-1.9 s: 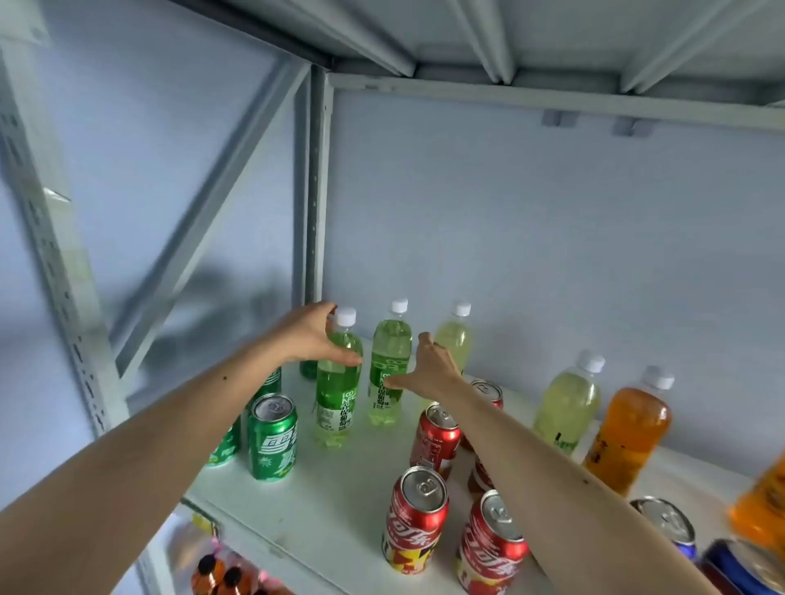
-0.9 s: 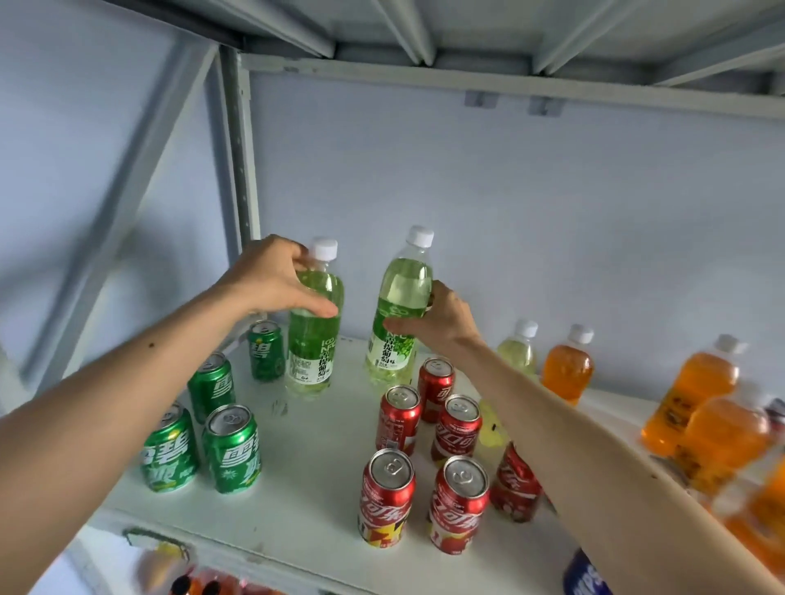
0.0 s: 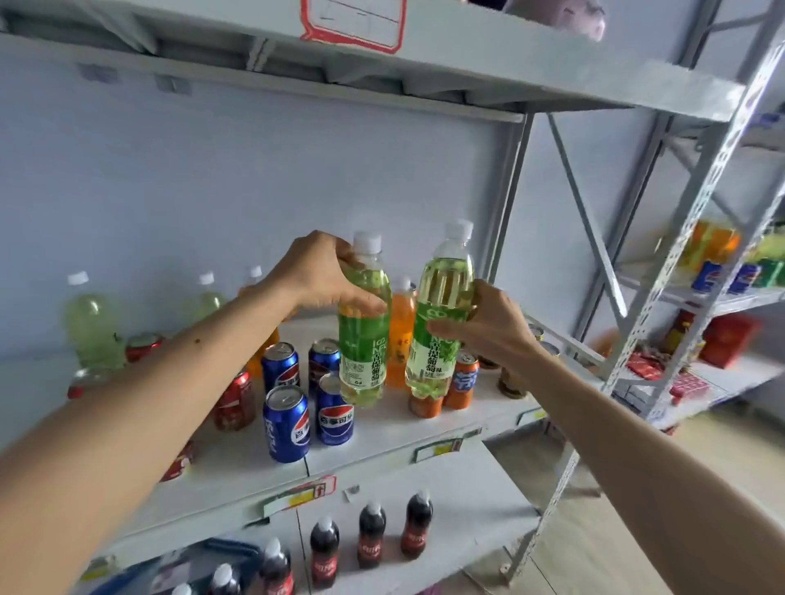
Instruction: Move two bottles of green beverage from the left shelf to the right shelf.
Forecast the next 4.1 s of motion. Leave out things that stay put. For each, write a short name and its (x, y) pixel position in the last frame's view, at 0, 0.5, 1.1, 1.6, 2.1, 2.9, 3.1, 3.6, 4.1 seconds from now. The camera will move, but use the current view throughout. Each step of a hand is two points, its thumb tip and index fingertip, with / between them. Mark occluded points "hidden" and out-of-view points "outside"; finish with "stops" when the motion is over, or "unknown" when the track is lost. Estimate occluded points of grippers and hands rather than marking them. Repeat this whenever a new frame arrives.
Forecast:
green drink bottle with green label: (364, 321) (571, 338) (714, 307) (764, 290) (773, 270) outside outside outside outside
green drink bottle with green label: (440, 313) (619, 333) (756, 310) outside outside outside outside outside outside
left hand: (388, 308)/(368, 276) (597, 326)/(562, 295) (741, 301)/(707, 278) outside/(759, 269) outside/(772, 251) outside outside outside outside
right hand: (426, 329)/(444, 302) (607, 350)/(616, 319) (746, 320)/(743, 303) outside outside outside outside outside outside

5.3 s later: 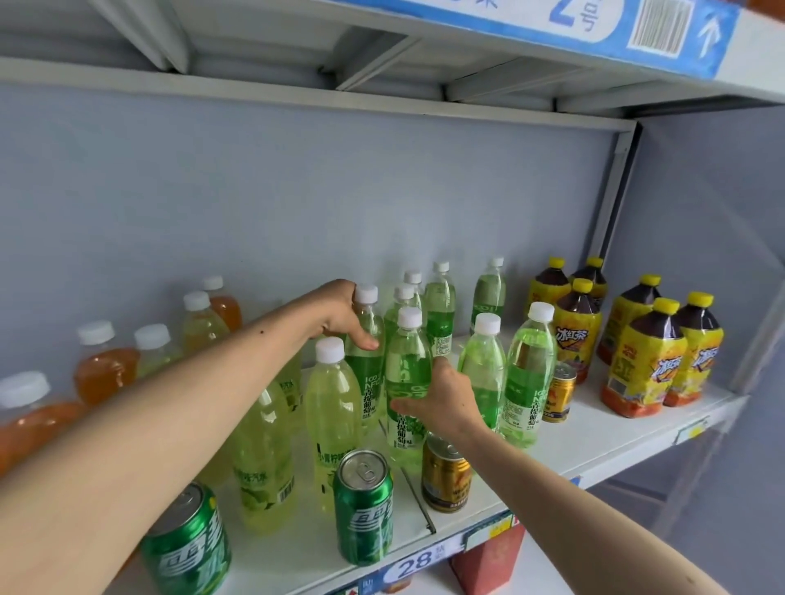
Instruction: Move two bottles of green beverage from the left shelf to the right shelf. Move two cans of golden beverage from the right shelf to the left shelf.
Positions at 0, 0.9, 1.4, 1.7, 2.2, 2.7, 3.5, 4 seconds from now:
green drink bottle with green label: (407, 386) (410, 383) (413, 377) (414, 375) (420, 369) stops
left hand: (376, 350)/(365, 315) (376, 348)/(376, 314) (376, 346)/(380, 305) (385, 324)/(376, 281) (385, 304)/(363, 262) (297, 418)/(272, 358) (472, 501)/(437, 438) (489, 487)/(418, 446)
right hand: (389, 403)/(425, 372) (397, 389)/(429, 351) (400, 387)/(434, 347) (398, 383)/(447, 329) (397, 402)/(433, 331) (361, 486)/(399, 395) (504, 521)/(530, 444) (567, 485)/(572, 430)

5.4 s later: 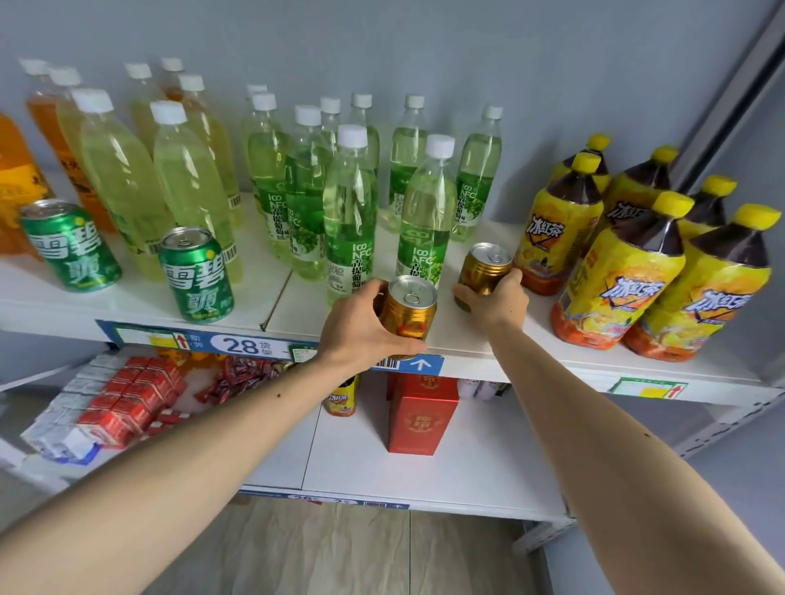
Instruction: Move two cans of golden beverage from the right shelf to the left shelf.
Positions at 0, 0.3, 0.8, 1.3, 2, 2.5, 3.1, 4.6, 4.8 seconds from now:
golden can: (407, 314) (402, 306) (323, 324) outside outside outside outside outside outside
golden can: (482, 276) (487, 293) (428, 291) outside outside outside outside outside outside
left hand: (428, 346)/(395, 298) (421, 341)/(392, 286) (339, 363)/(311, 288) outside outside outside outside outside outside
right hand: (456, 285)/(498, 280) (462, 304)/(503, 285) (401, 320)/(435, 281) outside outside outside outside outside outside

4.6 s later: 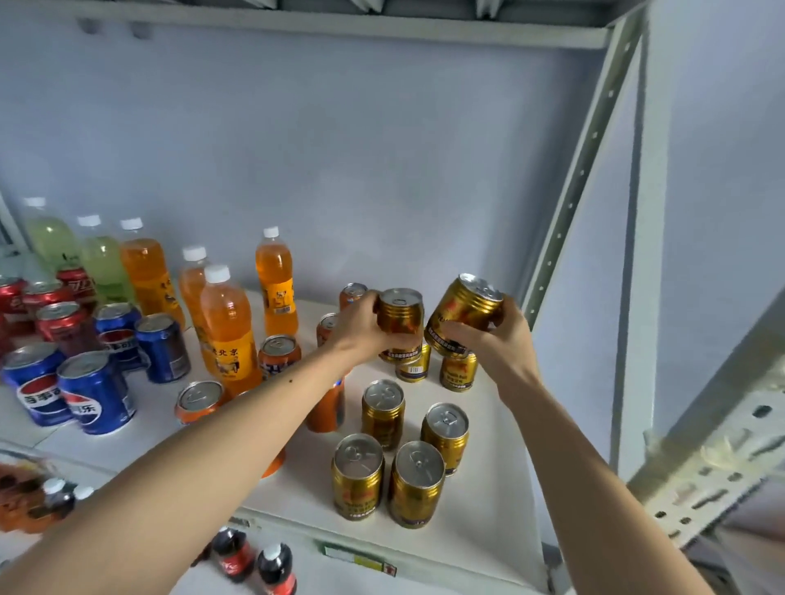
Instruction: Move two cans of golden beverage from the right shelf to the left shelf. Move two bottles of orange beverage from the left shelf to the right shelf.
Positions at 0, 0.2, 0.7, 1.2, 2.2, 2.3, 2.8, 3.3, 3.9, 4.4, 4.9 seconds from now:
golden can: (400, 323) (400, 331) (399, 362) (402, 370) (397, 380) stops
golden can: (462, 315) (469, 330) (455, 372) (454, 384) (449, 389) stops
orange drink bottle: (200, 307) (200, 307) (200, 307) (200, 307) (200, 307) (200, 307) (200, 307) (200, 307) (200, 307) (195, 307) (187, 272)
orange drink bottle: (228, 334) (228, 334) (228, 334) (228, 334) (228, 334) (228, 334) (228, 334) (228, 334) (228, 334) (227, 334) (220, 296)
left hand: (421, 341)/(394, 303) (418, 347)/(394, 314) (416, 369)/(394, 351) (414, 380)/(397, 363) (357, 326)/(354, 309) (331, 326)/(329, 313) (199, 348)/(201, 328) (155, 319)/(157, 298) (189, 316)/(201, 258) (195, 310)/(221, 273) (191, 272)/(211, 238)
right hand: (442, 329)/(475, 300) (447, 343)/(482, 317) (436, 373)/(468, 353) (439, 392)/(465, 360) (382, 331)/(403, 310) (362, 332)/(380, 312) (242, 359)/(269, 332) (198, 343)/(234, 310) (199, 339)/(257, 300) (200, 334)/(246, 301) (195, 291)/(238, 270)

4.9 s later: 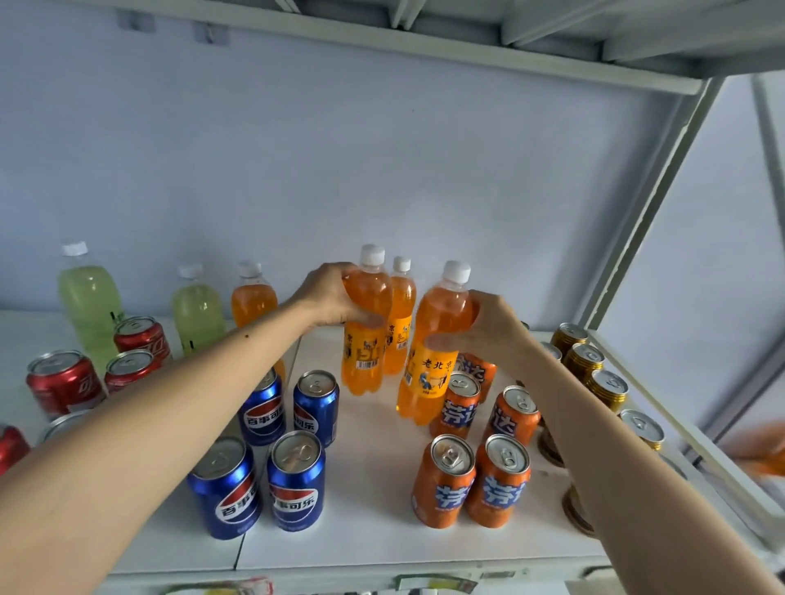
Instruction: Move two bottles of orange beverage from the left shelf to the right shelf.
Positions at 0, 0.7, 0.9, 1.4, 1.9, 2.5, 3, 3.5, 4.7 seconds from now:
orange drink bottle: (367, 321) (573, 331) (715, 403) outside outside outside outside outside outside
orange drink bottle: (435, 345) (700, 375) outside outside outside outside outside outside outside
left hand: (388, 322)/(375, 279) (617, 333)/(585, 270) (780, 413)/(729, 328) outside outside outside outside outside outside
right hand: (425, 345)/(441, 314) (684, 371)/(711, 335) outside outside outside outside outside outside outside

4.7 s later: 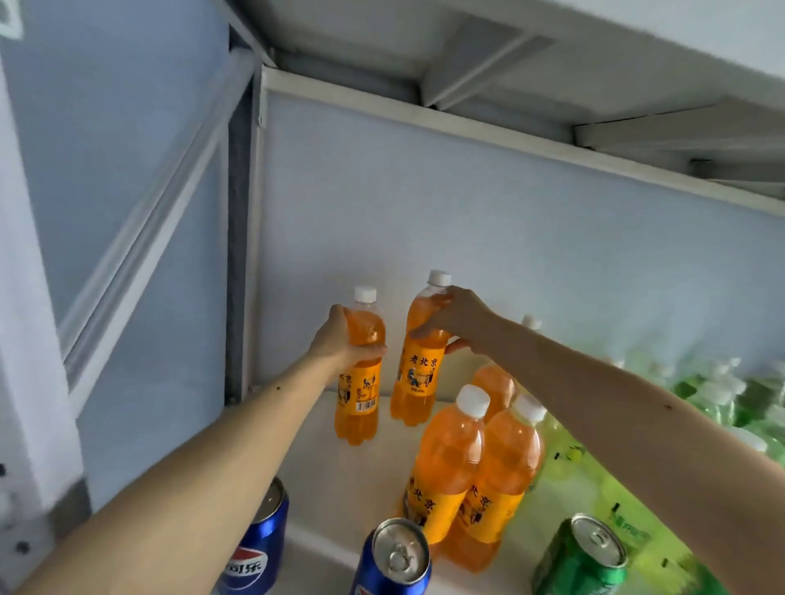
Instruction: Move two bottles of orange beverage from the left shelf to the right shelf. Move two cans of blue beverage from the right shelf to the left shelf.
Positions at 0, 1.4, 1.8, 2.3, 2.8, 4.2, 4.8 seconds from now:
orange drink bottle: (359, 367) (374, 382) (374, 382) (374, 382) (374, 382) (374, 382) hidden
orange drink bottle: (423, 350) (425, 394) (425, 394) (425, 394) (425, 394) (425, 394) hidden
blue Pepsi can: (254, 542) (254, 542) (254, 542) (254, 542) (257, 529) outside hidden
blue Pepsi can: (395, 567) (395, 567) (395, 567) (395, 567) (390, 576) outside hidden
left hand: (389, 347)/(357, 315) (379, 380)/(347, 320) (353, 422)/(318, 349) (289, 579)/(221, 442) (294, 532)/(253, 470) outside unknown
right hand: (408, 338)/(426, 301) (420, 328)/(452, 300) (413, 362)/(444, 307) (384, 591)/(442, 481) outside/(426, 554) unknown

